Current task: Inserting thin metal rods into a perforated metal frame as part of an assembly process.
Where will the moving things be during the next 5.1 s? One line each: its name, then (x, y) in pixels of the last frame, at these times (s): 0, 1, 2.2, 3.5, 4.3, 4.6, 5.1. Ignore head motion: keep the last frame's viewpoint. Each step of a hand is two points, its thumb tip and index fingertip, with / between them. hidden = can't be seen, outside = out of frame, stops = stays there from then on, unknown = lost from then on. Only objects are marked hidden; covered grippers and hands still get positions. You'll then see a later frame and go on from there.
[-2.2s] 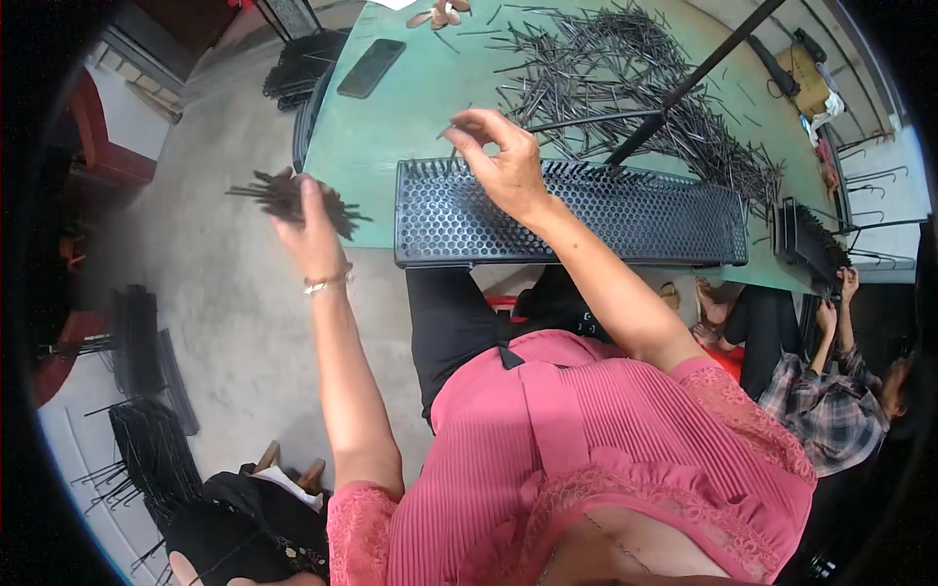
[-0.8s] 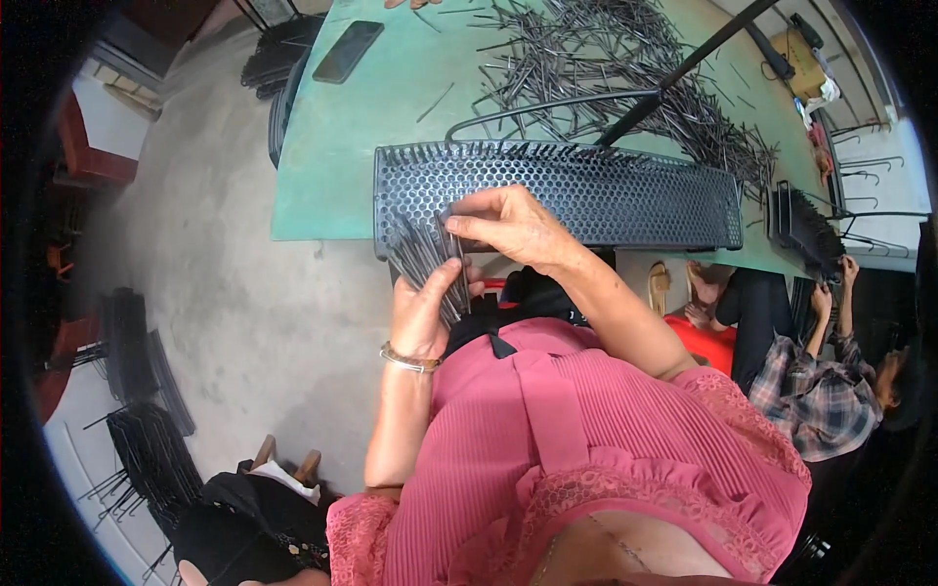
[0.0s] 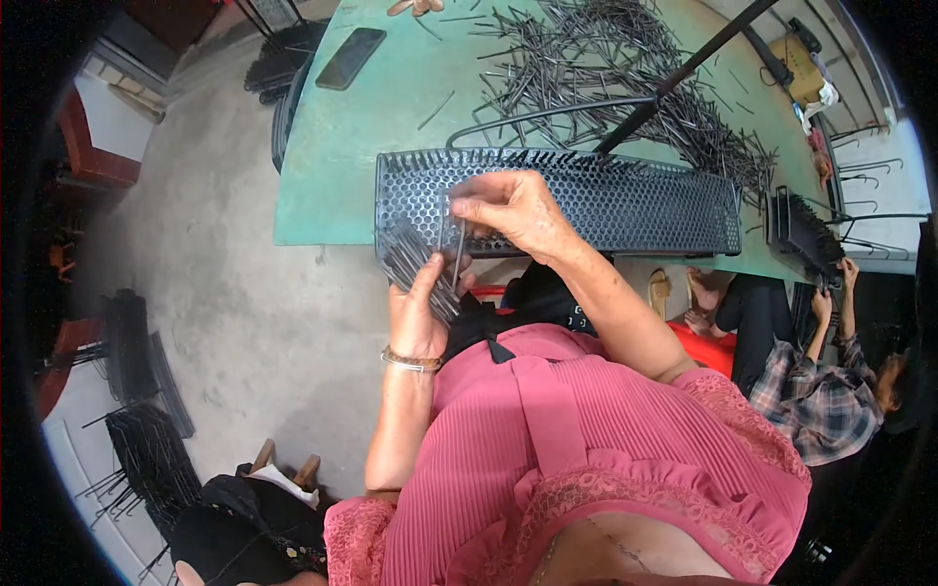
bundle of thin metal rods: (422, 271) (455, 292) (438, 277) (443, 288) (446, 287) stops
left hand: (437, 257)/(441, 249) (476, 287)/(485, 281) (461, 268)/(468, 255) (465, 279)/(472, 264) (468, 281)/(475, 267) stops
right hand: (459, 208)/(455, 201) (430, 151)/(430, 140) (475, 128)/(477, 123) (449, 163)/(449, 151) (449, 151)/(449, 141) (442, 156)/(444, 143) (468, 135)/(470, 125)

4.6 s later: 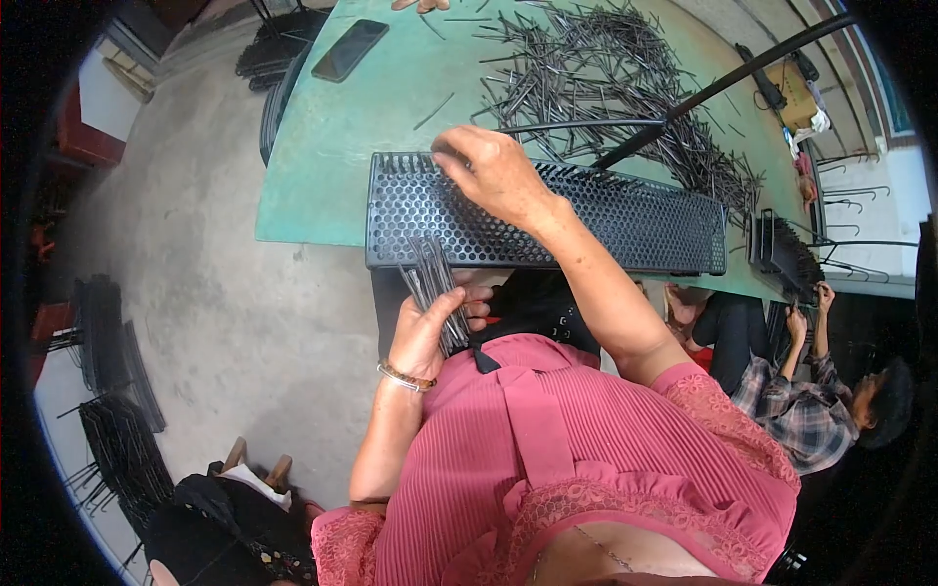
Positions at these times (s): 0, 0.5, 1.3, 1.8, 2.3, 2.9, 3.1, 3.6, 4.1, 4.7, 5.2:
bundle of thin metal rods: (437, 296) (441, 291) (440, 293) (444, 292) (450, 287) (467, 296) (463, 293) (462, 292) (464, 293) (463, 287) (468, 295)
thin metal rod: hidden hidden hidden hidden (465, 264) (483, 159) (478, 163) (476, 162) (477, 166) hidden hidden
thin metal rod: hidden hidden hidden hidden hidden hidden hidden hidden hidden (495, 238) (498, 161)
left hand: (460, 290)/(467, 276) (461, 287)/(471, 279) (458, 287)/(467, 279) (465, 286)/(472, 277) (465, 279)/(475, 269) (486, 287)/(495, 284) (482, 286)/(492, 281) (481, 287)/(490, 281) (486, 289)/(492, 279) (482, 276)/(491, 268) (486, 286)/(497, 284)
right hand: (442, 160)/(445, 148) (473, 141)/(475, 131) (456, 161)/(459, 146) (459, 165)/(453, 147) (468, 247)/(468, 245) (493, 145)/(499, 134) (490, 155)/(496, 139) (488, 155)/(496, 138) (488, 161)/(490, 146) (499, 208)/(495, 206) (508, 146)/(516, 130)

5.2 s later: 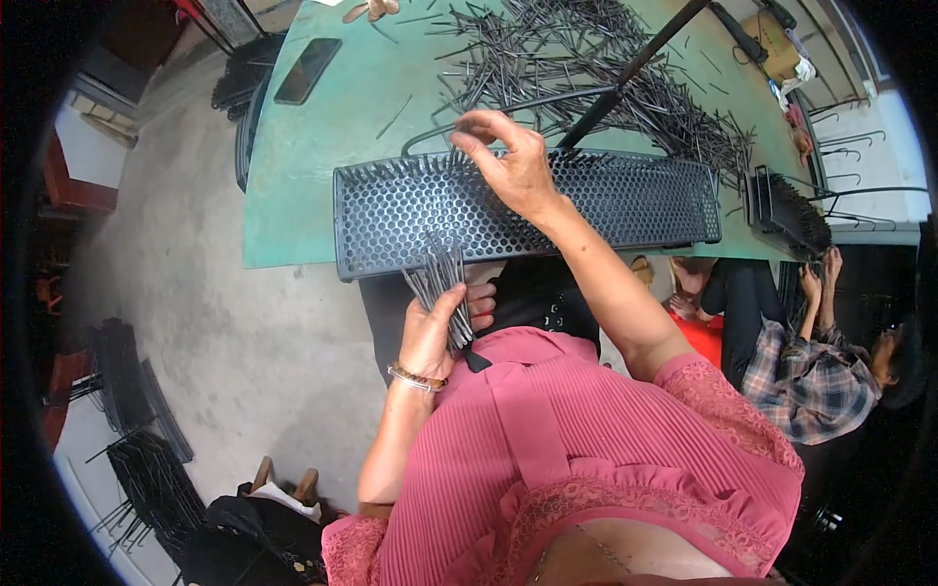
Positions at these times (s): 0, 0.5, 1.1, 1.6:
right hand: (459, 141)/(465, 123) (456, 162)/(454, 143) (454, 165)/(449, 149) (451, 155)/(447, 138)

